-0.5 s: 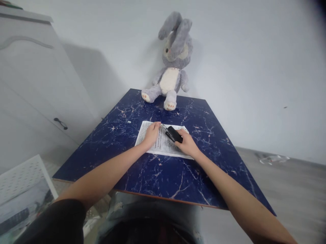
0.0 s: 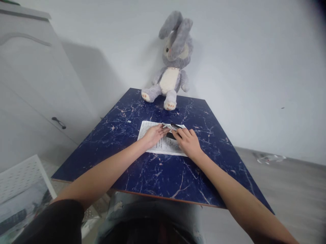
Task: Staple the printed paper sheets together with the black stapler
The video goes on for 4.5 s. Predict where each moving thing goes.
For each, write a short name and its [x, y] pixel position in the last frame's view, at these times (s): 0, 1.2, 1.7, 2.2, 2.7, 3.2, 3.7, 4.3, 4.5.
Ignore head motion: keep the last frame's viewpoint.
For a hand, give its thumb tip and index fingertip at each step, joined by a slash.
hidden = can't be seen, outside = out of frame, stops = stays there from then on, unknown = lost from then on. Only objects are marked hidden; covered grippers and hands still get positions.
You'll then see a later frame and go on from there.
black stapler: [174, 132] [180, 142] stops
small strip of staples: [129, 121] [129, 121] [129, 121] [131, 118] [133, 114] [163, 127] [164, 127] [166, 135] [166, 136]
left hand: [162, 123]/[166, 126] [174, 133]/[174, 130] [176, 138]/[176, 132] [131, 122]/[133, 116] [134, 120]/[135, 119] [165, 129]/[165, 128] [165, 129]/[165, 127] [165, 139]/[167, 137] [166, 138]/[167, 137]
right hand: [177, 137]/[169, 131] [177, 139]/[176, 131] [178, 139]/[175, 138] [201, 130]/[198, 129] [198, 128]/[195, 127] [177, 140]/[175, 132] stops

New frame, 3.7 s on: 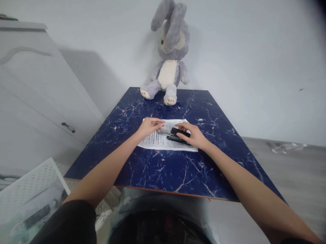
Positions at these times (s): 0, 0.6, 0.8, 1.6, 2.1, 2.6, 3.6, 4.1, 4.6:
small strip of staples: [164, 123] [167, 131] [167, 131] [166, 132] [166, 132] [166, 132] hidden hidden hidden
left hand: [165, 125]/[165, 122] [166, 135]/[168, 133] [167, 134]/[168, 133] [166, 135]/[168, 134] [166, 135]/[168, 134] [166, 136]/[168, 134] [159, 133]/[161, 131] stops

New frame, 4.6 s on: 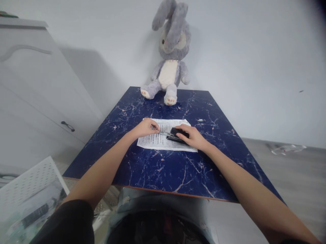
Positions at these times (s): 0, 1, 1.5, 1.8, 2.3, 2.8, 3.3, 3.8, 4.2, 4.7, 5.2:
left hand: [159, 132]/[160, 132] [165, 135]/[165, 134] [165, 135]/[165, 134] [166, 135]/[166, 135] [167, 135]/[167, 135] stops

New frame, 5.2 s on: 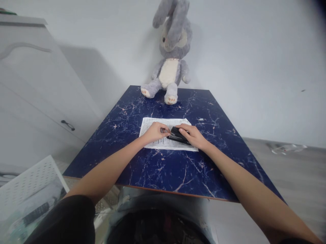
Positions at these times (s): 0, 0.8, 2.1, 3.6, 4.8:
printed paper sheets: [168, 135] [168, 135] [168, 135] [159, 128] [161, 127]
black stapler: [179, 135] [180, 135] [180, 135] [190, 136] [197, 133]
left hand: [170, 135]/[170, 135] [161, 127]/[163, 128] [163, 127]/[158, 119] [145, 117]/[148, 119] [149, 113]/[152, 115]
right hand: [180, 130]/[174, 130] [178, 132]/[174, 129] [177, 134]/[174, 129] [186, 137]/[184, 134] [192, 131]/[193, 130]

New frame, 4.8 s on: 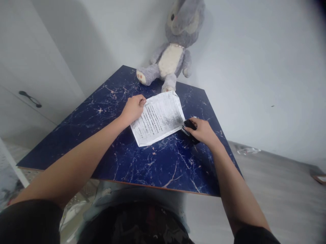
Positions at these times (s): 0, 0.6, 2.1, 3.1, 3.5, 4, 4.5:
printed paper sheets: [158, 119] [158, 120] [156, 121] [157, 123] [155, 121] [159, 124] [155, 130]
black stapler: [192, 130] [192, 130] [188, 129] [184, 127] [189, 128] [192, 120] [176, 128]
left hand: [144, 101]/[147, 104] [144, 103]/[147, 105] [144, 103]/[148, 105] [142, 108]/[143, 109] [140, 108]/[142, 104] [157, 124]/[159, 114] [151, 116]/[153, 113]
right hand: [187, 128]/[188, 127] [186, 123]/[190, 127] [182, 125]/[183, 127] [179, 124]/[182, 123] [187, 133]/[187, 124] [191, 123]/[191, 120] [174, 128]/[175, 124]

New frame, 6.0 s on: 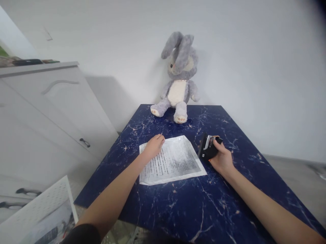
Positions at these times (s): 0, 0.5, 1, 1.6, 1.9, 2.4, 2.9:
black stapler: [209, 148] [206, 149] [204, 152] [205, 149] [204, 149] [208, 153] [207, 151]
left hand: [163, 140]/[165, 143] [165, 143]/[164, 145] [164, 144]/[164, 144] [164, 142]/[165, 145] [165, 142]/[166, 145] [166, 147]/[169, 145] [171, 154]/[173, 149]
right hand: [213, 140]/[211, 139] [208, 140]/[207, 137] [204, 144]/[205, 139] [204, 142]/[205, 138] [203, 142]/[205, 138] [207, 146]/[210, 138] [207, 144]/[208, 138]

